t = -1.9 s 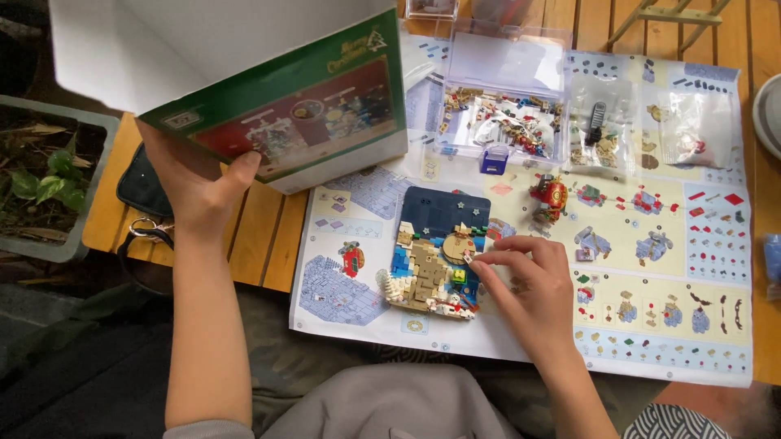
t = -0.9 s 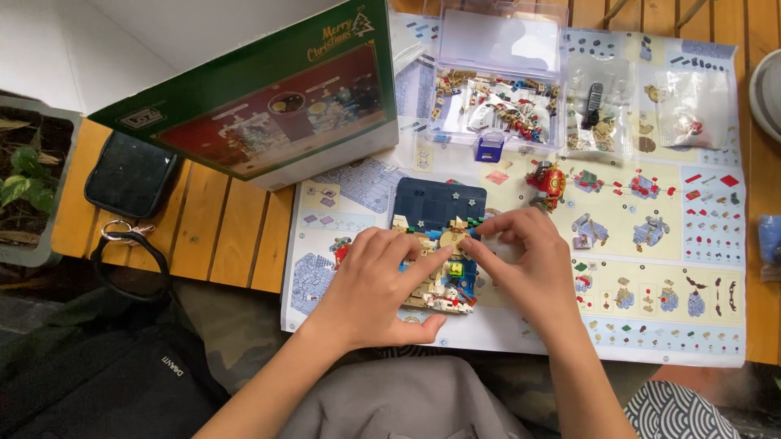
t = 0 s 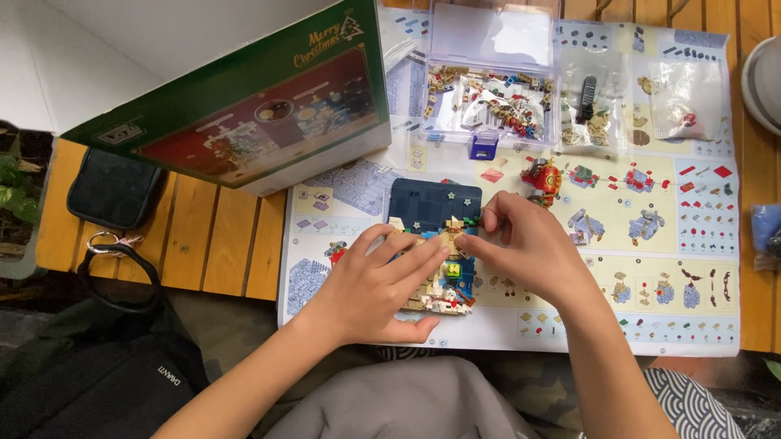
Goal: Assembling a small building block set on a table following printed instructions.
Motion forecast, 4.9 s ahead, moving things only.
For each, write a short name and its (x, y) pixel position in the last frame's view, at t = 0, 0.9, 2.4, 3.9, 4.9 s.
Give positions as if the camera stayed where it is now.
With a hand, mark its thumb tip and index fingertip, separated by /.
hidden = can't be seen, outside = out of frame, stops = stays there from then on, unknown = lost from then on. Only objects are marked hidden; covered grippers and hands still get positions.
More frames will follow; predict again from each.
right hand: (465, 244)/(487, 240) (466, 242)/(482, 236) (471, 243)/(474, 240) stops

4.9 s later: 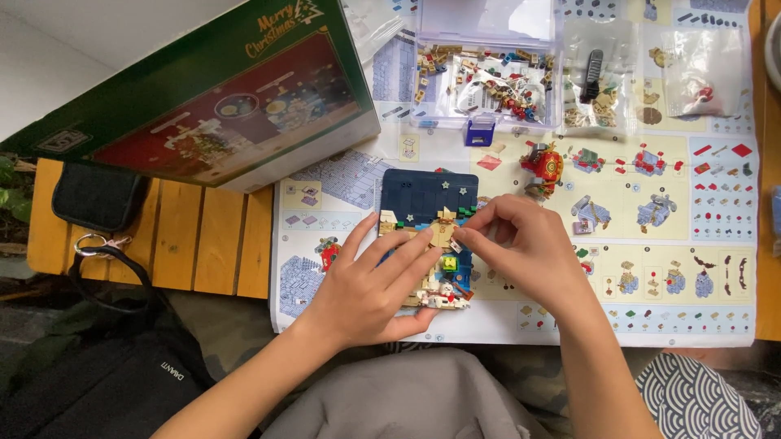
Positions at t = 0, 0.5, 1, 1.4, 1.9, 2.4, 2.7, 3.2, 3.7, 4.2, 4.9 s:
block scene on dark blue plate: (427, 240) (425, 240) (427, 240) (427, 238) (424, 240) (425, 243) (426, 243) (426, 243) (419, 242) (454, 253) (463, 258)
left hand: (435, 304)/(442, 248) (412, 313)/(404, 256) (434, 325)/(443, 247) (435, 321)/(442, 245) (438, 323)/(437, 249) (435, 318)/(438, 249) (433, 315)/(431, 244) (436, 309)/(443, 246) (419, 306)/(430, 230) (456, 340)/(450, 293) (465, 355)/(433, 229)
right hand: (462, 235)/(467, 234) (458, 241)/(468, 237) (459, 240)/(469, 237) (459, 241)/(471, 240) (457, 240)/(467, 239) (458, 243)/(467, 242) (460, 247)/(470, 244) (462, 250)/(470, 245) (462, 251)/(469, 223) (491, 256)/(471, 230) (488, 266)/(466, 231)

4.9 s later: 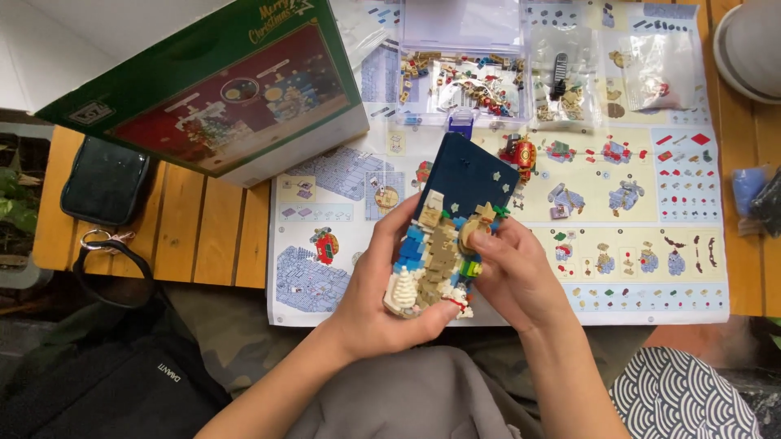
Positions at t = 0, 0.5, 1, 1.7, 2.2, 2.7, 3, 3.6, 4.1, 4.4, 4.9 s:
block scene on dark blue plate: (449, 227) (447, 229) (445, 220) (456, 226) (442, 216) (419, 222) (409, 210) (420, 212) (419, 209) (409, 198) (422, 168)
left hand: (452, 305)/(420, 197) (439, 299)/(415, 204) (440, 282)/(406, 207) (470, 300)/(431, 222) (450, 290)/(415, 212) (432, 237)/(401, 187) (430, 226)/(386, 175) (417, 219)/(389, 181) (420, 222)/(373, 180) (375, 202)/(355, 169) (393, 171)/(393, 127)
right hand: (472, 236)/(453, 211) (463, 254)/(455, 218) (467, 231)/(502, 195) (474, 230)/(500, 201) (488, 216)/(507, 187) (451, 224)/(457, 209) (458, 208)/(455, 195) (458, 203)/(453, 195) (462, 197)/(454, 193) (531, 183)/(549, 144) (508, 188)/(551, 149)

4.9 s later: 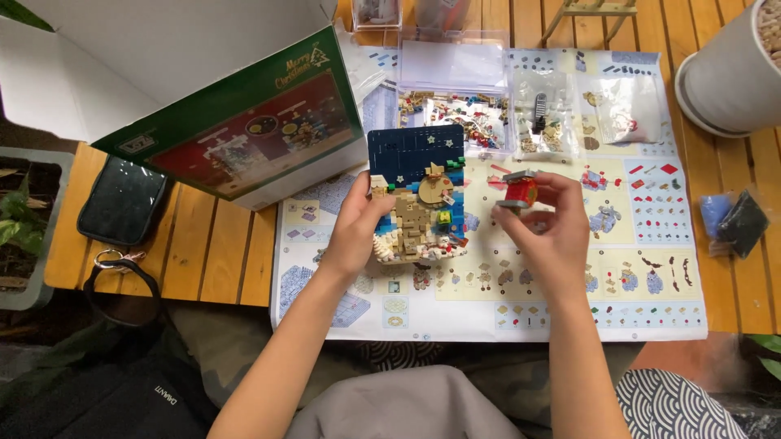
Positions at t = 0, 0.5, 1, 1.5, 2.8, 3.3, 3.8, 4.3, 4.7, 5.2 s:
block scene on dark blue plate: (417, 195) (414, 198) (416, 196) (417, 197) (425, 201) (426, 200) (424, 197) (429, 194) (429, 191) (442, 190)
small red block sleigh: (519, 191) (518, 185) (502, 209) (458, 232) (435, 231) (423, 226) (450, 238) (431, 235) (432, 226) (447, 226)
left hand: (390, 198)/(390, 158) (388, 197)/(392, 164) (388, 195)/(391, 162) (391, 197)/(391, 164) (405, 216)/(395, 163) (402, 229)/(399, 173) (405, 225)/(399, 164) (399, 229)/(408, 170) (400, 231)/(411, 179) (416, 247)/(420, 192)
right hand: (496, 214)/(534, 179) (525, 213)/(535, 168) (519, 198)/(507, 181) (438, 250)/(476, 201) (445, 232)/(447, 206) (428, 237)/(429, 208) (454, 240)/(457, 229) (438, 236)/(442, 224) (439, 231)/(447, 217) (444, 232)/(466, 217)

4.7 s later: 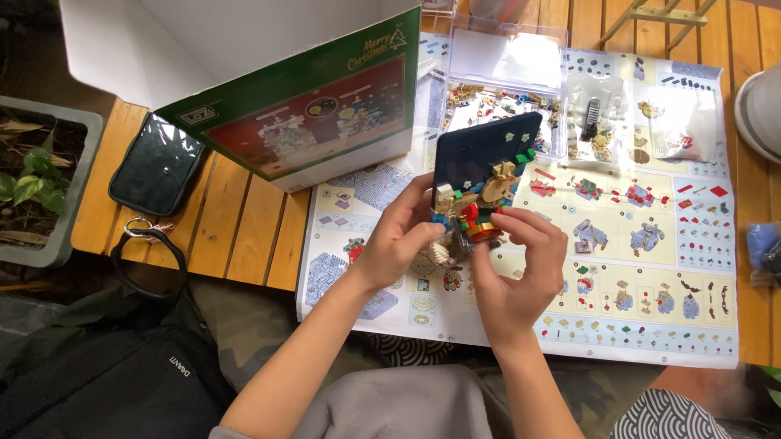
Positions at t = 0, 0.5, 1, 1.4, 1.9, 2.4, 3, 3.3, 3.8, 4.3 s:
block scene on dark blue plate: (478, 189) (494, 189) (496, 189) (502, 191) (506, 198) (507, 197) (508, 197) (507, 198) stops
small red block sleigh: (477, 226) (493, 226) (488, 232) (483, 237) (483, 238) (482, 237) (481, 237) (480, 236) (477, 236) (483, 244)
left hand: (443, 228)/(460, 174) (458, 246)/(469, 189) (457, 246)/(468, 192) (449, 235)/(467, 193) (449, 231)/(470, 197) (449, 231)/(469, 198) (449, 230)/(468, 196) (447, 232)/(465, 197) (449, 228)/(471, 194) (456, 234)/(482, 199)
right hand: (481, 231)/(496, 217) (486, 232)/(515, 219) (484, 235)/(511, 222) (484, 237)/(506, 227) (484, 236)/(505, 231) (484, 235)/(503, 236) (481, 236)/(500, 237) (484, 235)/(500, 233) (482, 231)/(494, 227) (482, 231)/(501, 230)

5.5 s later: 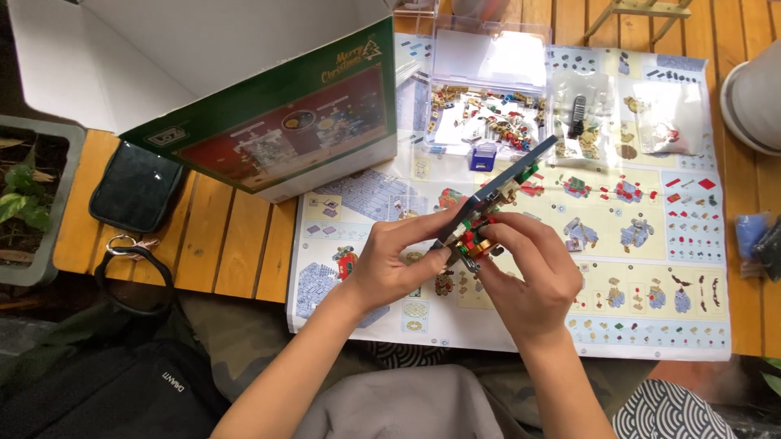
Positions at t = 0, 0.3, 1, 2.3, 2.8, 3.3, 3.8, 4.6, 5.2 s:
green Christmas cardboard box: (260, 104) (260, 104) (260, 104) (260, 104) (260, 104) (260, 104) (260, 104) (292, 186) (333, 211)
block scene on dark blue plate: (491, 202) (484, 200) (458, 185) (482, 209) (472, 200) (467, 197) (470, 200) (505, 198) (518, 194)
small red block sleigh: (473, 240) (470, 236) (461, 209) (464, 244) (467, 220) (458, 215) (467, 217) (501, 216) (510, 211)
left hand: (448, 251)/(465, 207) (440, 248)/(456, 202) (422, 209)/(425, 166) (436, 240)/(441, 218) (438, 219)/(446, 175) (424, 215)/(421, 167) (271, 180)/(69, 163) (256, 232)/(222, 155) (263, 263)/(236, 190)
right hand: (474, 235)/(485, 228) (474, 233)/(482, 221) (468, 239)/(493, 199) (469, 230)/(480, 237) (468, 229)/(483, 204) (502, 229)/(524, 179) (504, 221)/(517, 181) (534, 227)/(511, 188) (539, 219)/(518, 180)

